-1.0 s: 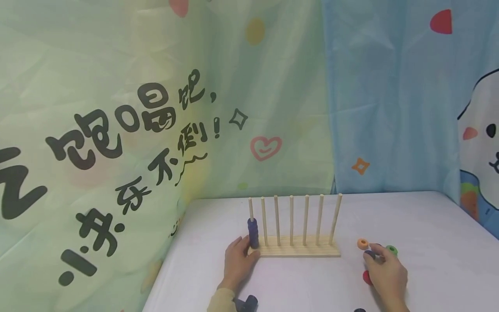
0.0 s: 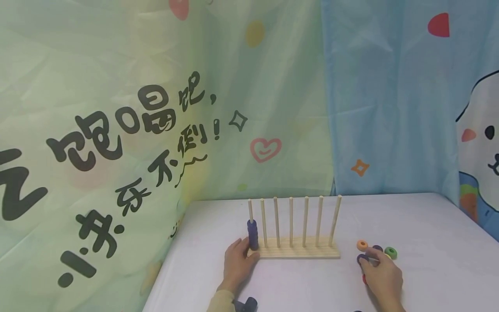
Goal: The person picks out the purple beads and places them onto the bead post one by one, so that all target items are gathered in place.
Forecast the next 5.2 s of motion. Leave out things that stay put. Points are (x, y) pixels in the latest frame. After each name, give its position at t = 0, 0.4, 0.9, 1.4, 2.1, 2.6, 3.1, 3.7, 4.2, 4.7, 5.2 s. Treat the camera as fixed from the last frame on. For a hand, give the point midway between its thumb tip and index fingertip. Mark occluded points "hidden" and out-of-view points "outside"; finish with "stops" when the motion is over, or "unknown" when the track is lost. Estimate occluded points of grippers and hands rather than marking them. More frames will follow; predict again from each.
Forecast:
purple bead: (363, 259) (362, 259) (361, 261) (358, 255) (341, 254) (328, 258) (319, 260) (309, 262) (299, 264) (288, 263) (279, 250)
right hand: (368, 251) (364, 253) (364, 256) (361, 251) (343, 251) (330, 254) (321, 256) (312, 258) (301, 259) (292, 258) (283, 248)

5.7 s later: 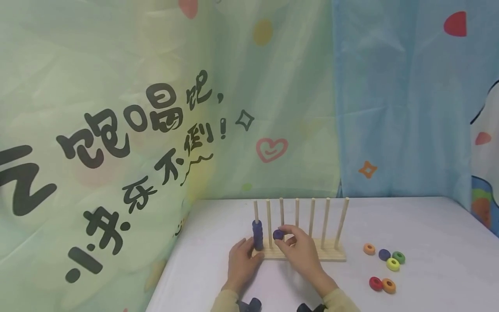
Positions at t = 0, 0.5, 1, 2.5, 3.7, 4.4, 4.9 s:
purple bead: (278, 235) (274, 228) (271, 218) (255, 198) (257, 218) stops
right hand: (282, 233) (278, 227) (275, 216) (260, 195) (261, 201) (271, 199) (288, 219)

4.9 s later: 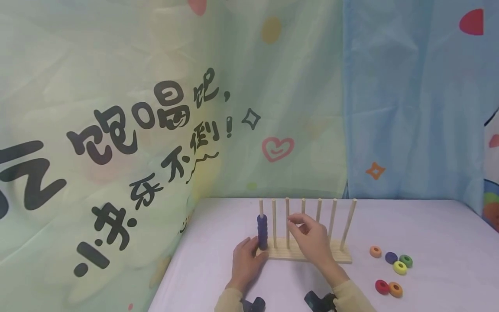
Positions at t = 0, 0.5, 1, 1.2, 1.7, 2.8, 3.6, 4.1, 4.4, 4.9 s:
right hand: (293, 219) (306, 234) (321, 239) (323, 241) (338, 243) (379, 246) (399, 253) (394, 254) (391, 254) (387, 255)

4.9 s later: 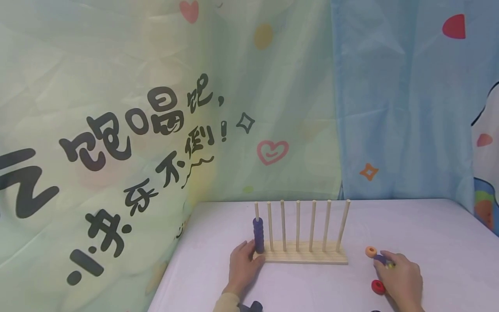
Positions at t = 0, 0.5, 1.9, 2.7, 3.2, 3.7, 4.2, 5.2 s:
purple bead: (380, 259) (380, 260) (346, 255) (327, 259) (316, 263) (310, 266) (300, 268) (285, 256)
right hand: (382, 255) (383, 258) (347, 251) (329, 255) (318, 260) (311, 262) (303, 264) (289, 252)

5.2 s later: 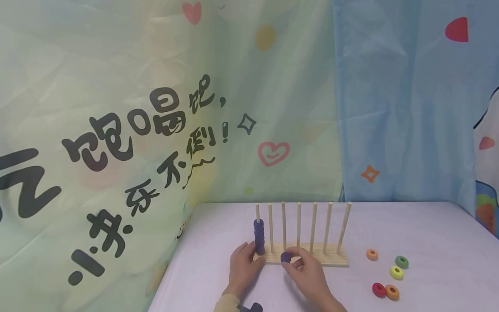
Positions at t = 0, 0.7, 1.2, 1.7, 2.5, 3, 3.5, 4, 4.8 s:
purple bead: (286, 257) (278, 241) (272, 231) (267, 214) (260, 203) (259, 201) (258, 205) (258, 208) (258, 217)
right hand: (290, 254) (282, 238) (276, 230) (271, 213) (265, 202) (263, 200) (262, 204) (261, 208) (265, 211)

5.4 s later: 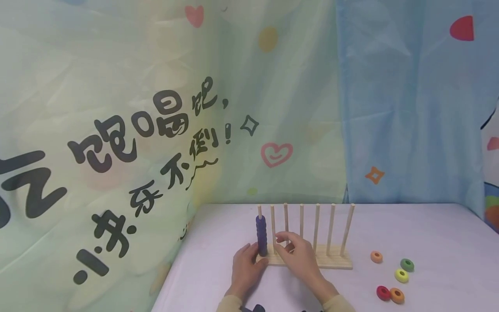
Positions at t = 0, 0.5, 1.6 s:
right hand: (280, 237) (295, 248) (318, 260)

